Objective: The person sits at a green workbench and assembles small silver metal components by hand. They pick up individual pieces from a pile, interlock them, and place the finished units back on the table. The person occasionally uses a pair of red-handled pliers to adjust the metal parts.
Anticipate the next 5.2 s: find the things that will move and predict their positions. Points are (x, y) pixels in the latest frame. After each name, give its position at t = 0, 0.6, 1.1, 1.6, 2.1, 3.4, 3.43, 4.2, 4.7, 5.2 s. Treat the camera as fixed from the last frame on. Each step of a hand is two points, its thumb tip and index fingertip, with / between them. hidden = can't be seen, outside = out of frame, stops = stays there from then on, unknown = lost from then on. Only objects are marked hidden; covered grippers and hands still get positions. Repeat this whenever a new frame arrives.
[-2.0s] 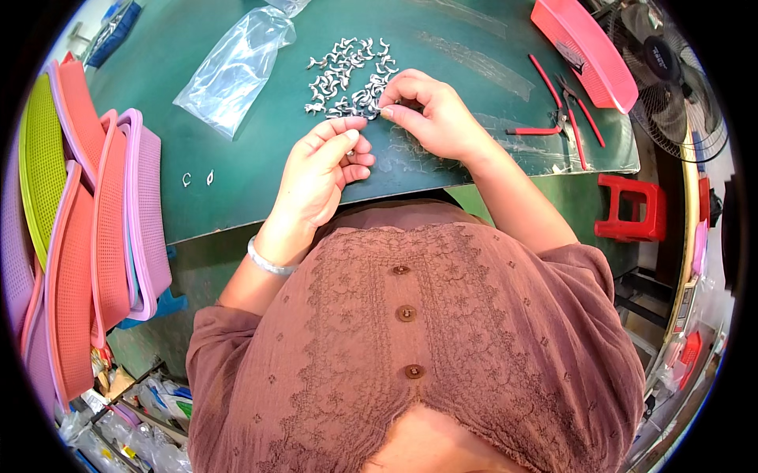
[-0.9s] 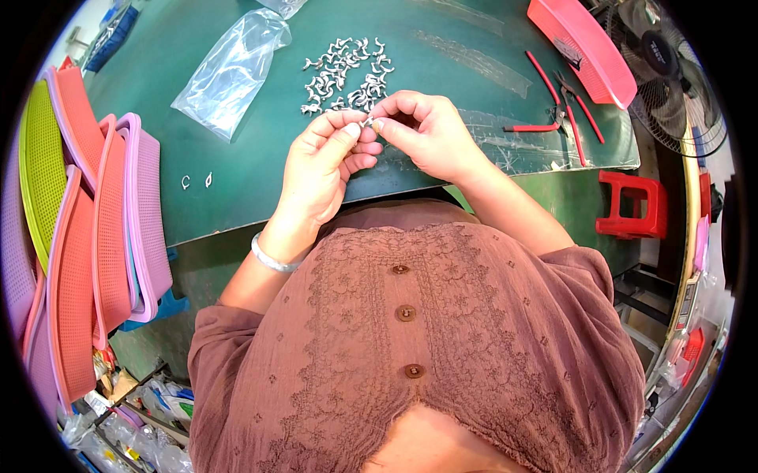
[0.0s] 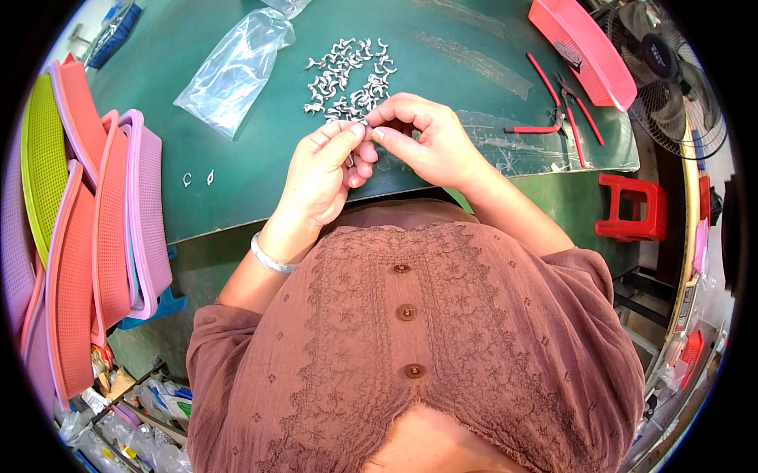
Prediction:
small curved silver metal piece: (365, 124) (371, 126) (338, 136) hidden hidden hidden hidden hidden hidden hidden
handful of silver metal pieces: (349, 161) hidden hidden (315, 165) (320, 168) hidden hidden (346, 178) hidden hidden
left hand: (357, 126)/(365, 136) (362, 128)/(368, 130) (340, 139)/(348, 124) (316, 143)/(324, 131) (326, 143)/(335, 135) (352, 141)/(357, 144) (352, 142)/(357, 144) (356, 148)/(370, 143) (364, 148)/(370, 144) (367, 149)/(371, 144)
right hand: (379, 133)/(373, 122) (384, 135)/(375, 123) (393, 124)/(384, 113) (370, 161)/(375, 144) (377, 145)/(379, 140) (375, 144)/(368, 131) (375, 144)/(368, 132) (375, 141)/(366, 133) (378, 144)/(369, 131) (378, 149)/(378, 140)

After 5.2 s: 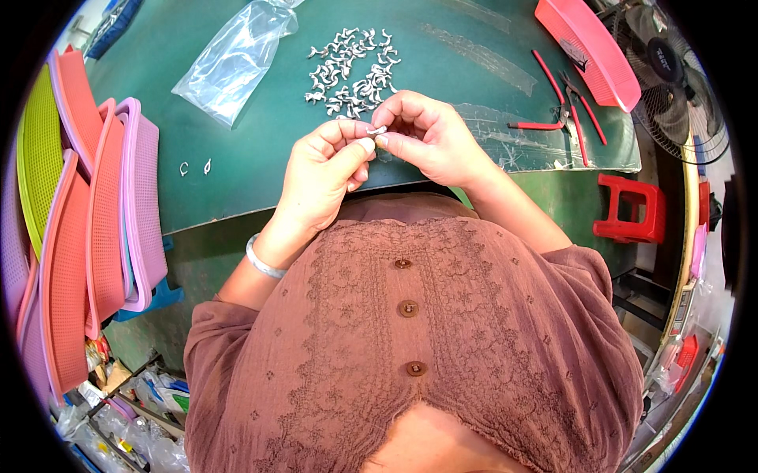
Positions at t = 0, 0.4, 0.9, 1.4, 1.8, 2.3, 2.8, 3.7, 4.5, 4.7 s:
small curved silver metal piece: (377, 130) (378, 131) (378, 133) (377, 134) (374, 131) (372, 131) (375, 130) (375, 132) (384, 135) (431, 108)
right hand: (381, 140)/(381, 130) (378, 139)/(382, 133) (378, 141)/(382, 134) (381, 141)/(382, 129) (382, 140)/(383, 129) (380, 141)/(380, 128) (381, 139)/(380, 128) (387, 137)/(384, 127) (398, 137)/(395, 130) (439, 113)/(436, 105)

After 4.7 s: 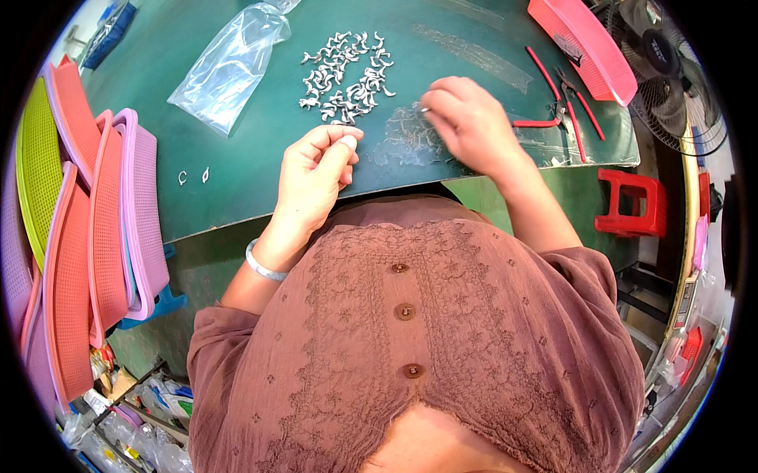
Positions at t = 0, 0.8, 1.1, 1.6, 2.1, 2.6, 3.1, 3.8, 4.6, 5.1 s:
small curved silver metal piece: (424, 110) hidden hidden hidden (453, 103) stops
small curved silver metal piece: (388, 92) (383, 95) (374, 127) (377, 131) (381, 131) (377, 142) (367, 142) hidden hidden hidden
handful of silver metal pieces: hidden hidden hidden hidden hidden (358, 168) (363, 167) (332, 157) (334, 162) (346, 162)
left hand: (352, 139)/(361, 136) (354, 136)/(365, 131) (364, 128)/(370, 123) (374, 138)/(373, 134) (373, 138)/(377, 143) (368, 139)/(374, 146) (365, 141)/(376, 145) (328, 133)/(347, 136) (335, 130)/(351, 130) (352, 127)/(364, 138)
right hand: (434, 115)/(430, 107) (396, 104)/(395, 97) (389, 133)/(387, 125) (390, 137)/(386, 129) (389, 133)/(383, 109) (391, 136)/(374, 99) (390, 137)/(369, 102) (385, 120)/(377, 113) (378, 115)/(378, 109) (375, 123)/(374, 121)

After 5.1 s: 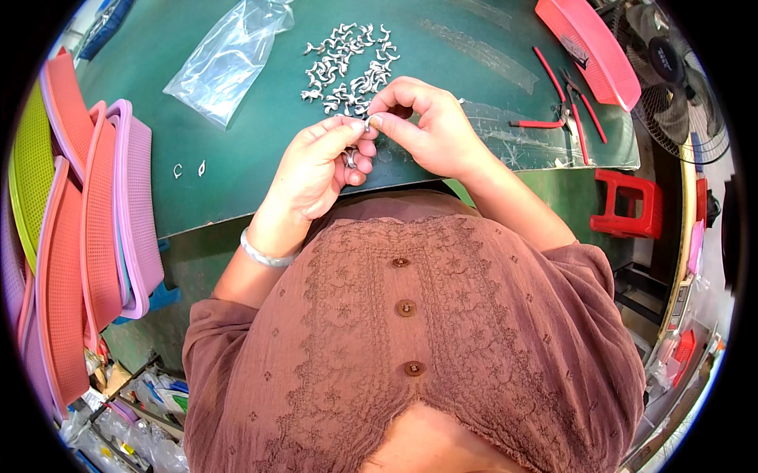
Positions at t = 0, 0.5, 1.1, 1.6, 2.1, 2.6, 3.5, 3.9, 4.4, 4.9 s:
small curved silver metal piece: (367, 123) (364, 123) (366, 127) (368, 131) (369, 126) (368, 131) (393, 128) (396, 129) (398, 128) (392, 120)
handful of silver metal pieces: (349, 157) (353, 156) (356, 158) (357, 159) (356, 159) (355, 161) (369, 151) (373, 147) stops
left hand: (356, 122)/(369, 133) (356, 123)/(367, 131) (359, 127)/(370, 133) (359, 125)/(370, 132) (361, 123)/(373, 135) (363, 127)/(373, 138) (340, 112)/(390, 115) (332, 107)/(386, 106) (328, 109)/(387, 108) (323, 105)/(383, 105)
right hand: (380, 118)/(379, 115) (384, 120)/(373, 116) (383, 125)/(371, 117) (381, 128)/(372, 120) (381, 122)/(372, 120) (380, 126)/(368, 118) (398, 120)/(391, 115) (403, 121)/(393, 115) stops

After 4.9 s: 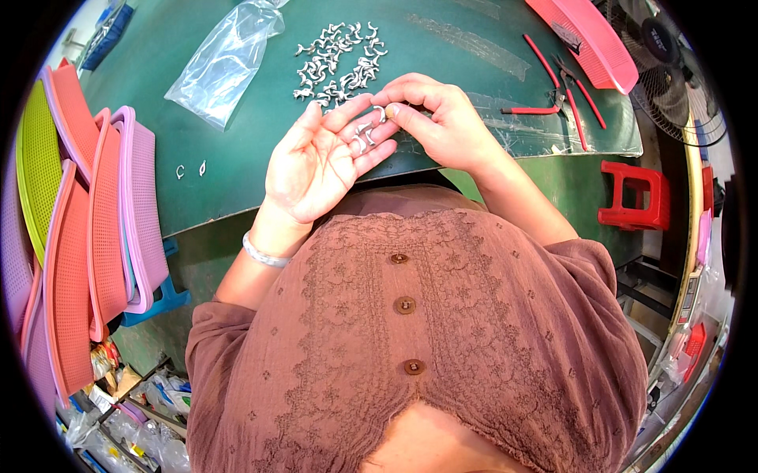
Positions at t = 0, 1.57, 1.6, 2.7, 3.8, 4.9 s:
left hand: (312, 102)/(371, 99) (321, 104)/(376, 102) (322, 105)/(376, 102) (353, 126)/(378, 113) (342, 118)/(368, 102) (360, 130)/(375, 118)
right hand: (392, 108)/(379, 104) (396, 112)/(388, 104) (395, 112)/(388, 104) (383, 119)/(374, 114) (386, 137)/(386, 128) (391, 137)/(379, 121)

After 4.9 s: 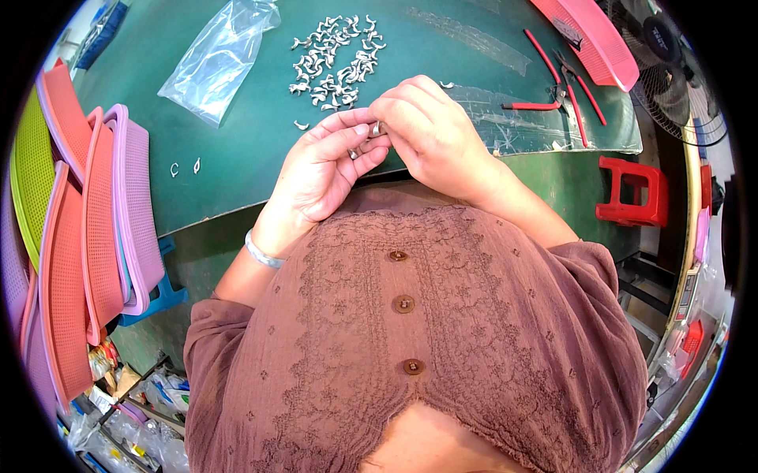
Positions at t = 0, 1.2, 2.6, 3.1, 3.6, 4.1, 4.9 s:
handful of silver metal pieces: (359, 144) (356, 144) (351, 150) (353, 151) (350, 156) (346, 157) (356, 131)
left hand: (358, 125)/(373, 113) (362, 131)/(373, 113) (357, 119)/(362, 116) (359, 124)/(365, 117) (358, 130)/(369, 120) (350, 128)/(363, 115) (308, 110)/(366, 93)
right hand: (390, 132)/(377, 116) (387, 130)/(378, 109) (382, 132)/(380, 121) (382, 123)/(379, 100) (385, 124)/(377, 103) (387, 122)/(377, 101) (387, 152)/(382, 144)

